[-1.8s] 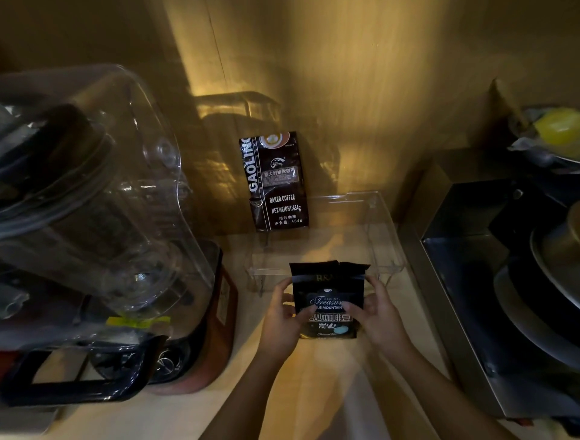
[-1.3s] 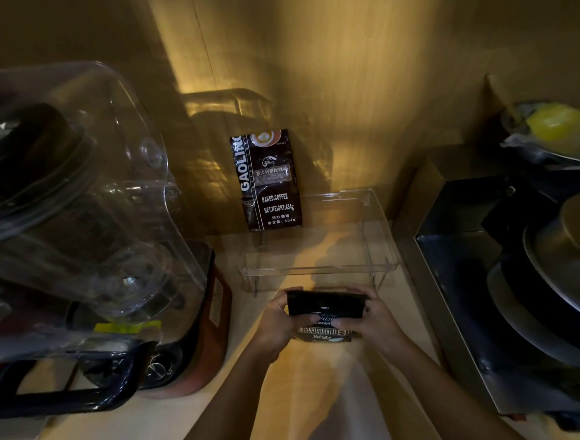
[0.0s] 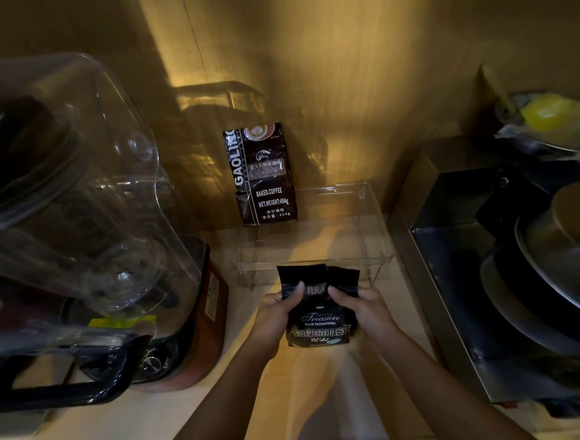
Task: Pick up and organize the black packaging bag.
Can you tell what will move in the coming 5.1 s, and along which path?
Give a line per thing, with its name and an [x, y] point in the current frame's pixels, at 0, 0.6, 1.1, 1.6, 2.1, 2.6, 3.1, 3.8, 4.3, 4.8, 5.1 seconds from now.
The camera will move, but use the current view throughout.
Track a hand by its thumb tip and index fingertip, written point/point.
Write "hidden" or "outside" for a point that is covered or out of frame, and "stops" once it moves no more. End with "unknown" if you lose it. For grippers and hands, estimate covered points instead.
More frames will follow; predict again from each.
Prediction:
black Treasure coffee bag: [318, 310] [320, 314] [324, 329] [320, 313] [321, 317] [326, 314] [328, 314] [327, 320] [330, 313] [326, 315] [322, 311]
left hand: [306, 287]/[315, 291] [312, 314]/[313, 301] [305, 297]/[309, 295] [299, 290]/[305, 288] [299, 289]/[287, 286] [324, 301]/[325, 290] [318, 296]/[324, 293] [317, 293]/[324, 293] [327, 297]/[327, 292] [329, 290]/[311, 296] [308, 284]/[305, 288]
right hand: [327, 291]/[324, 289] [335, 309]/[336, 301] [336, 302]/[336, 294] [327, 296]/[331, 291] [328, 304]/[328, 290] [328, 299]/[329, 291] [333, 294]/[329, 294] [336, 292]/[342, 301] [342, 289]/[347, 296] [342, 287]/[345, 294] [343, 284]/[346, 290]

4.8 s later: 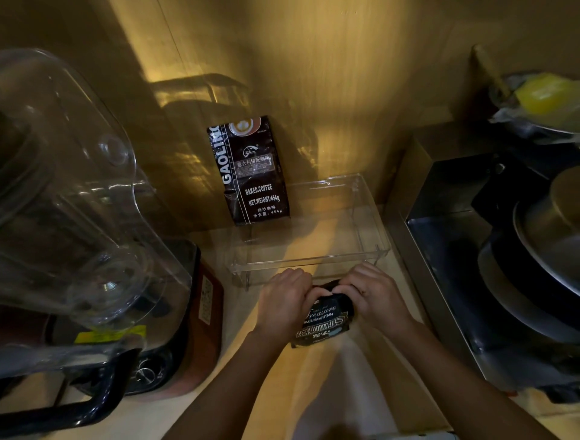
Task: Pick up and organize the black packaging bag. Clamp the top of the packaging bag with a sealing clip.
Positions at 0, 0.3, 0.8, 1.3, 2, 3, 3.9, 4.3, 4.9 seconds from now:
black Treasure coffee bag: [323, 314] [318, 310] [319, 313] [317, 314] [328, 311] [333, 306] [325, 302] [331, 304] [335, 302]
light blue sealing clip: hidden hidden [400, 347] [400, 347] [400, 347] [400, 347] [400, 347] [400, 347] [392, 328]
left hand: [325, 289]/[307, 295] [303, 283]/[300, 288] [289, 288]/[292, 290] [290, 285]/[280, 293] [314, 288]/[309, 292] [318, 277]/[317, 278] [307, 274]/[306, 276] [334, 276]/[340, 276] [324, 282]/[341, 289]
right hand: [338, 285]/[341, 291] [339, 282]/[342, 287] [342, 283]/[346, 288] [339, 284]/[353, 291] [356, 279]/[364, 290] [344, 282]/[339, 278] [359, 271]/[361, 280] [357, 274]/[359, 275] [388, 332]/[384, 320]

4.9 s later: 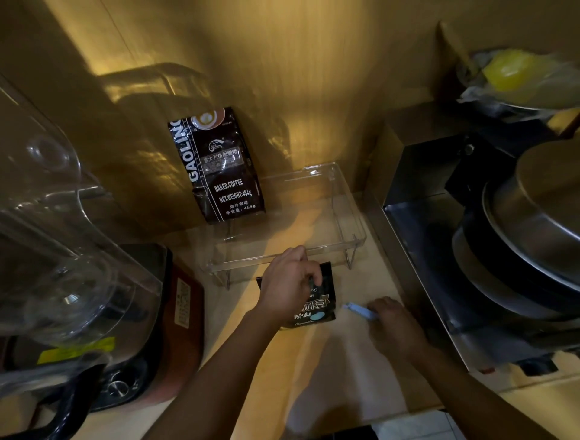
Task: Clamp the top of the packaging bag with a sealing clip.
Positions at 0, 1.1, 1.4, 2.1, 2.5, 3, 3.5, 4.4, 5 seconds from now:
light blue sealing clip: [372, 316] [350, 283] [351, 286] [345, 290] [366, 269] [354, 276] [354, 273] [343, 275] [324, 277]
left hand: [301, 276]/[319, 282] [324, 268]/[320, 272] [321, 270]/[318, 278] [314, 265]/[311, 274] [311, 273]/[310, 269] [308, 269]/[314, 270] [303, 267]/[309, 270] [313, 276]/[318, 271] [311, 274]/[315, 275]
right hand: [370, 319]/[366, 308] [362, 294]/[356, 282] [359, 294]/[360, 284] [345, 308]/[347, 300] [373, 278]/[367, 279] [358, 291]/[346, 270] [354, 281]/[353, 271] [349, 283]/[349, 272] [329, 283]/[329, 273]

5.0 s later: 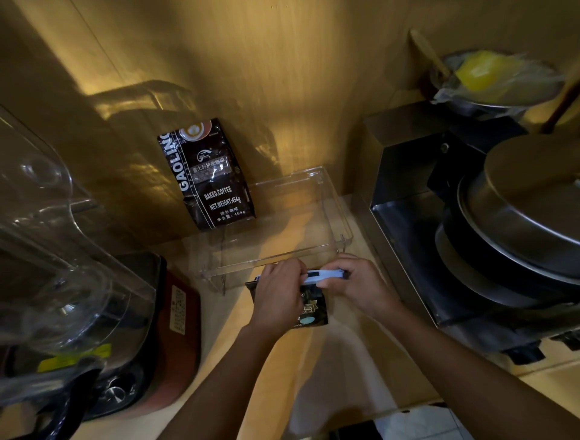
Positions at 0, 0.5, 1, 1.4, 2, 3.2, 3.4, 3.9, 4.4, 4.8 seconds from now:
black Treasure coffee bag: [304, 301] [306, 300] [304, 300] [307, 302] [304, 302] [291, 302] [293, 301] stops
light blue sealing clip: [311, 277] [298, 278] [289, 278] [287, 279] [285, 279] [286, 280] [288, 280] [287, 279] [292, 282] [291, 281]
left hand: [300, 275]/[304, 276] [302, 272]/[305, 275] [306, 270]/[307, 275] [305, 274]/[308, 276] [307, 271]/[310, 273] [277, 283]/[275, 273] [287, 281]/[284, 268] [306, 278]/[310, 269] [297, 284]/[300, 273] [290, 281]/[292, 273]

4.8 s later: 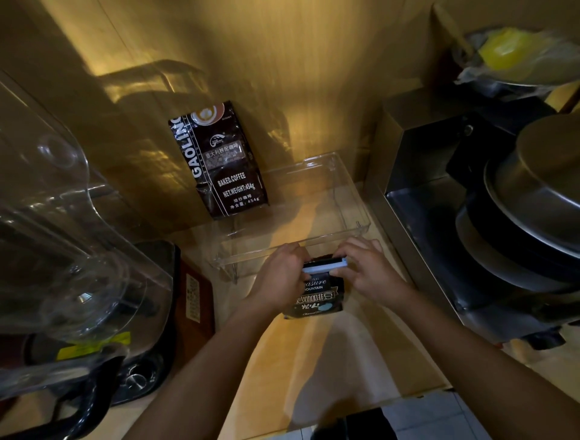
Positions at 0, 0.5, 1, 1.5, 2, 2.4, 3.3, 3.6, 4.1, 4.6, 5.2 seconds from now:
black Treasure coffee bag: [315, 289] [311, 291] [313, 289] [308, 289] [306, 291] [301, 288] [301, 288] [300, 289] [300, 289] [299, 289] [304, 287]
left hand: [307, 269]/[309, 261] [297, 279]/[300, 267] [295, 273]/[301, 265] [295, 271]/[293, 261] [295, 274]/[292, 267] [287, 277]/[280, 267] [283, 276]/[279, 263] [281, 277]/[277, 273] [278, 272]/[273, 275] [272, 272]/[273, 268] [293, 292]/[279, 259]
right hand: [330, 267]/[331, 258] [326, 269]/[324, 261] [313, 271]/[314, 260] [312, 268]/[313, 259] [302, 271]/[302, 261] [299, 270]/[297, 257] [295, 272]/[295, 263] [292, 272]/[293, 260] [287, 272]/[286, 265] [288, 273]/[288, 268] [280, 272]/[282, 259]

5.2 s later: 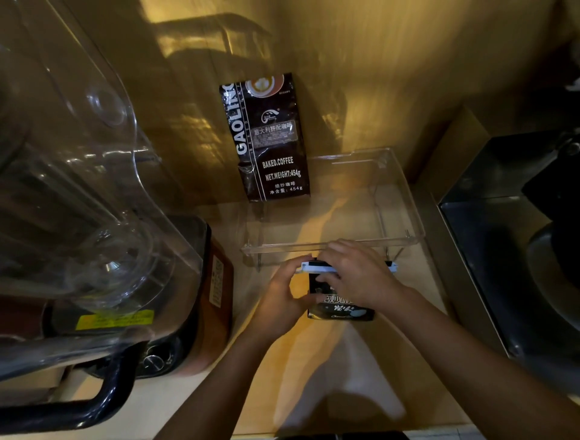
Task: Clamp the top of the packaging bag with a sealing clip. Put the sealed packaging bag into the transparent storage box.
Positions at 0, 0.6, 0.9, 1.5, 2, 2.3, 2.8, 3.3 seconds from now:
black Treasure coffee bag: [338, 293] [346, 288] [343, 289] [379, 206] [364, 171] [362, 172] [355, 136] [352, 128]
light blue sealing clip: [346, 268] [345, 265] [342, 267] [382, 162] [359, 138] [358, 140] [349, 101] [348, 94]
left hand: [325, 296]/[315, 258] [332, 312]/[322, 268] [333, 319]/[320, 268] [348, 247]/[330, 186] [356, 211]/[332, 155] [342, 219]/[320, 172] [337, 182]/[316, 140] [338, 173]/[310, 139]
right hand: [315, 272]/[318, 258] [358, 303]/[383, 247] [352, 318]/[359, 280] [386, 247]/[400, 200] [369, 202]/[383, 165] [363, 212]/[394, 154] [359, 176]/[382, 129] [356, 170]/[380, 125]

